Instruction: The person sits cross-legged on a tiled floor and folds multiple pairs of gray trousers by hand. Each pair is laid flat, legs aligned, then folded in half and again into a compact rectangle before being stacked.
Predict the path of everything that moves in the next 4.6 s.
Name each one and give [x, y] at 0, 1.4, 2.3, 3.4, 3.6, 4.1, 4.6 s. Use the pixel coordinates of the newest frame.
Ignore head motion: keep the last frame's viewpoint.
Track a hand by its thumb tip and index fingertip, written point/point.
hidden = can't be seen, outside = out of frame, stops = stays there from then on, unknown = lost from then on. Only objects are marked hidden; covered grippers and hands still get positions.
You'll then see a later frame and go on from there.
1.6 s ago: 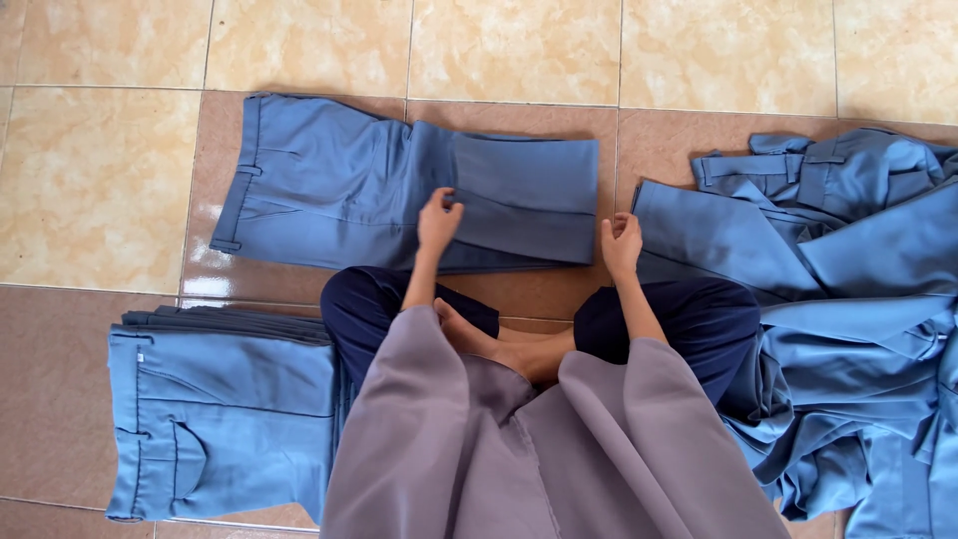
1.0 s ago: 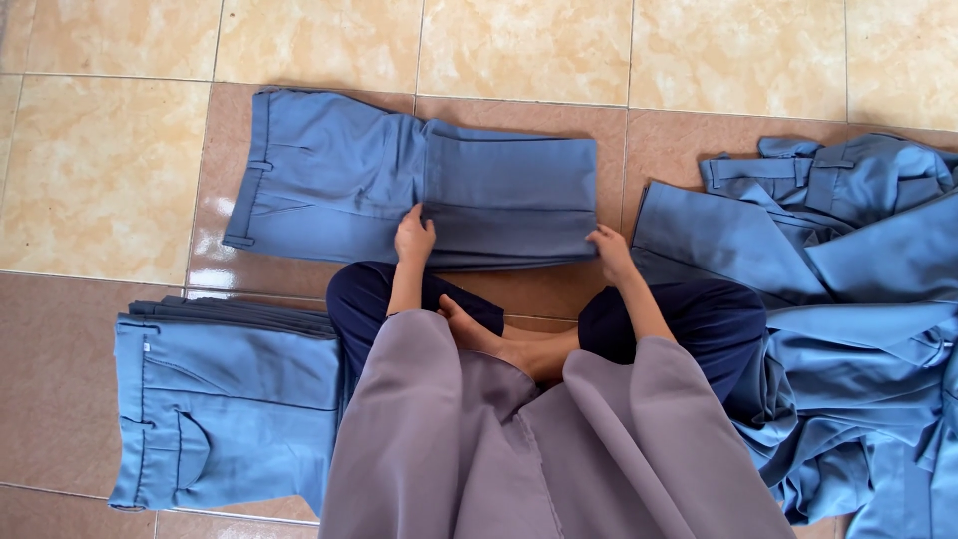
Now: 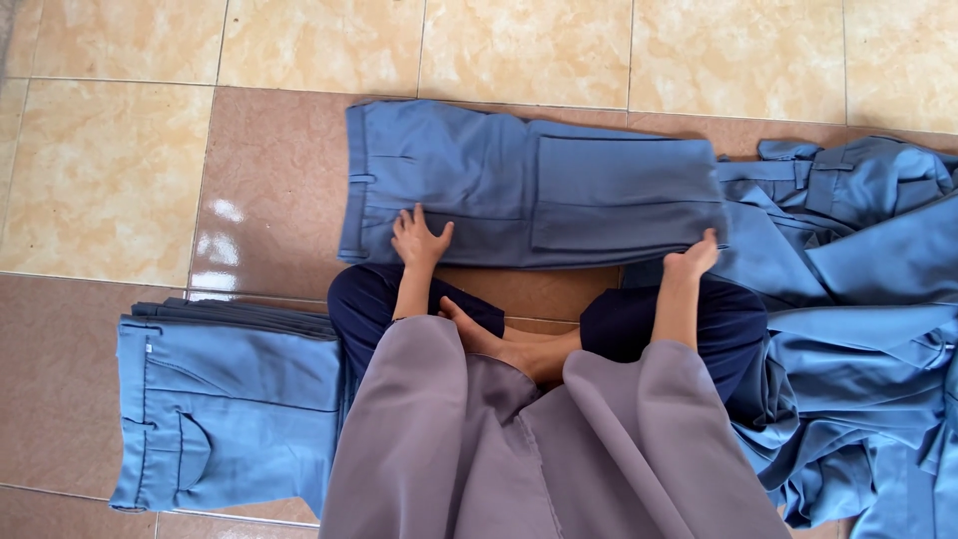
blue-gray trousers: [527, 186] [502, 185] [467, 185] [523, 187] stops
left hand: [451, 226]/[416, 205] [516, 206]/[505, 186] [475, 252]/[464, 259] [458, 228]/[446, 219] [471, 229]/[448, 223] [478, 234]/[456, 221] [478, 226]/[463, 222]
right hand: [715, 226]/[709, 236] [558, 240]/[571, 217] [547, 254]/[537, 245] [568, 246]/[594, 228] [565, 241]/[586, 227] [567, 238]/[584, 235] [562, 240]/[570, 227]

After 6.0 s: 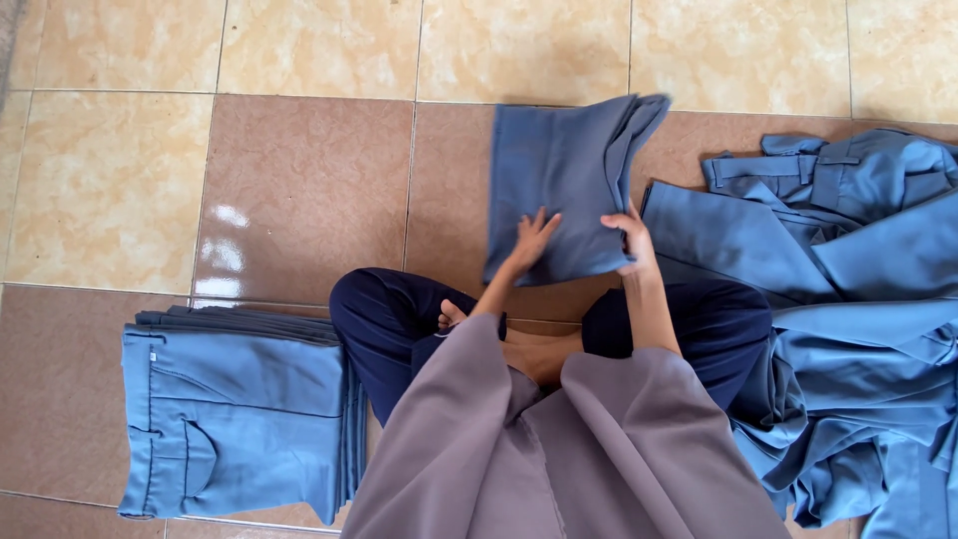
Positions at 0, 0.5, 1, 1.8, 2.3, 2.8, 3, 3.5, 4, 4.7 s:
blue-gray trousers: [566, 189] [548, 170] [543, 172] [534, 191] [534, 185] [536, 204] [534, 206] [542, 204] [492, 177] [230, 345]
left hand: [560, 215]/[543, 209] [455, 206]/[459, 207] [480, 233]/[465, 229] [456, 226]/[444, 222] [457, 215]/[447, 219] [474, 222]/[453, 215] [469, 213]/[455, 218] [475, 184]/[460, 204] [374, 199]/[381, 216] [129, 521]/[181, 502]
right hand: [598, 219]/[616, 180] [463, 231]/[471, 198] [575, 224]/[576, 208] [598, 234]/[618, 218] [602, 213]/[615, 219] [590, 236]/[601, 225] [582, 203]/[605, 215] [595, 191]/[614, 197] [568, 185]/[597, 167] [283, 311]/[268, 274]

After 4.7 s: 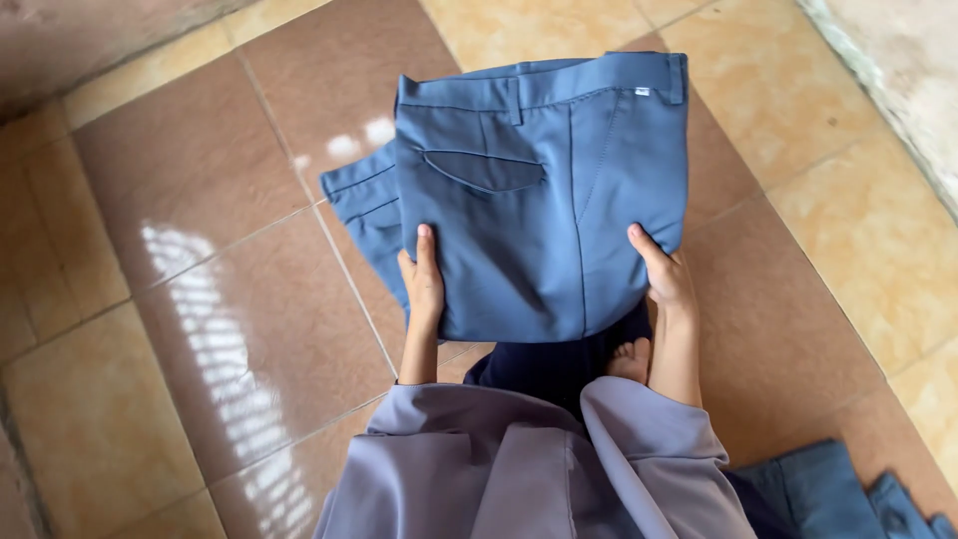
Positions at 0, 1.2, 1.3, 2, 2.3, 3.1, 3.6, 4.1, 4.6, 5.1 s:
blue-gray trousers: [542, 198] [440, 207] [440, 207] [440, 207] [440, 207] [440, 207] [440, 207] hidden hidden hidden
left hand: [422, 227]/[425, 246] [414, 241]/[374, 216] [435, 238]/[404, 212] [443, 236]/[411, 212] [464, 224]/[435, 192] [782, 298]/[800, 248] [945, 529]/outside outside outside outside
right hand: [634, 234]/[652, 202] [456, 213]/[461, 181] [432, 238]/[436, 205] [443, 245]/[442, 208] [473, 227]/[478, 187] [822, 333]/[880, 322] outside outside outside outside

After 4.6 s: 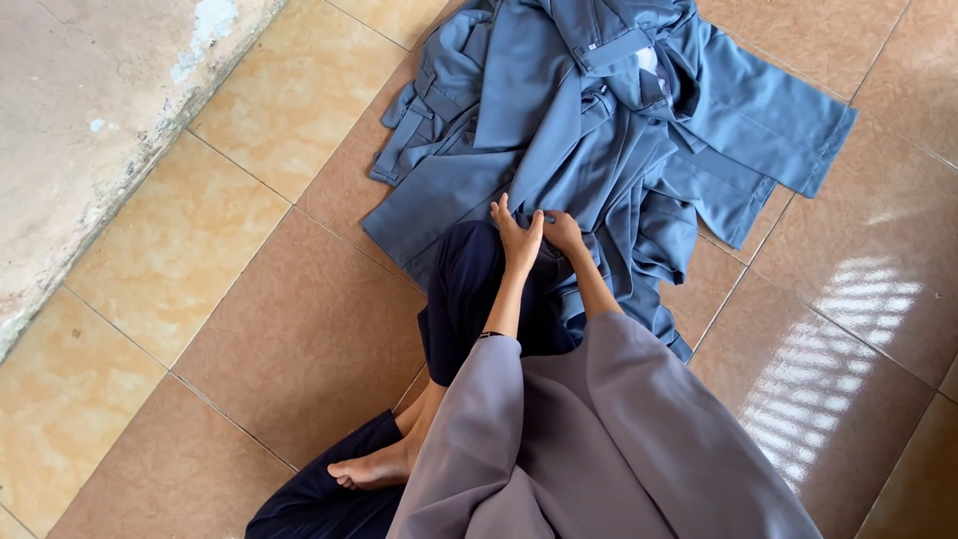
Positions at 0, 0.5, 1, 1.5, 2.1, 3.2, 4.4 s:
blue-gray trousers: [512, 120] [512, 120] [512, 120] [509, 144] [524, 148] [555, 173] [498, 173]
blue-gray trousers: [614, 210] [607, 207] [607, 213] [599, 238] [604, 251] [596, 249] [596, 249]
left hand: [540, 210]/[503, 193] [526, 204]/[503, 195] [483, 196]/[480, 187] [545, 201]/[498, 190] [527, 209]/[534, 208] [524, 208]/[462, 185] [473, 216]/[474, 199]
right hand: [531, 217]/[540, 211] [518, 188]/[569, 191] [571, 200]/[573, 202] [587, 262]/[590, 272] [650, 182]/[665, 183] [626, 207]/[635, 189] [531, 209]/[573, 147]

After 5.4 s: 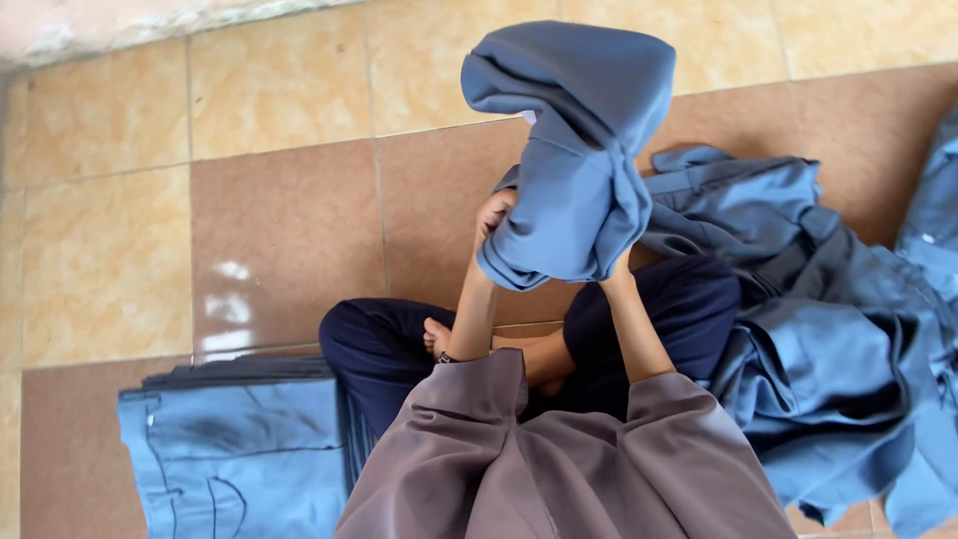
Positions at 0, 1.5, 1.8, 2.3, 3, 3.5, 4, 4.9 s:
blue-gray trousers: [572, 157] [480, 206] [495, 215] [530, 247] [495, 245] [477, 247] [473, 249] [487, 264]
left hand: [529, 208]/[526, 183] [498, 210]/[493, 196] [541, 259]/[553, 260] [509, 305]/[513, 316] [451, 232]/[417, 205] [479, 221]/[442, 182] [487, 257]/[474, 242] [418, 247]/[424, 247]
right hand: [597, 196]/[624, 161] [511, 281]/[513, 256] [622, 218]/[590, 215] [620, 218]/[589, 209] [536, 241]/[556, 207] [476, 323]/[466, 286] [504, 277]/[480, 244] [563, 235]/[564, 225]

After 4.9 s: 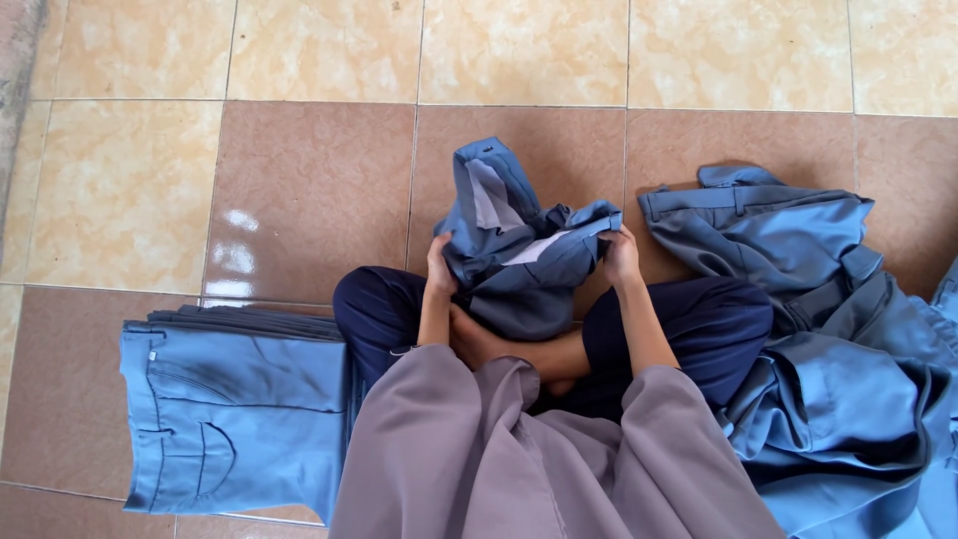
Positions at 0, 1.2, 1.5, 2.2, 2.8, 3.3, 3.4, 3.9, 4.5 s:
blue-gray trousers: [516, 252] [520, 255] [535, 247] [544, 228] [535, 236] [532, 211] [531, 211] [508, 206] [572, 118]
left hand: [452, 224]/[454, 226] [527, 208]/[514, 197] [496, 169]/[504, 158] [528, 167]/[549, 148] [513, 193]/[548, 181] [509, 159]/[543, 154] [504, 159]/[535, 154] [463, 137]/[494, 135] [366, 137]/[367, 136]
right hand: [598, 234]/[600, 224] [587, 250]/[580, 240] [652, 209]/[641, 205] [612, 185]/[595, 182] [563, 220]/[544, 180] [563, 245]/[563, 182] [570, 260]/[559, 189] [551, 230]/[560, 215] [660, 172]/[672, 171]

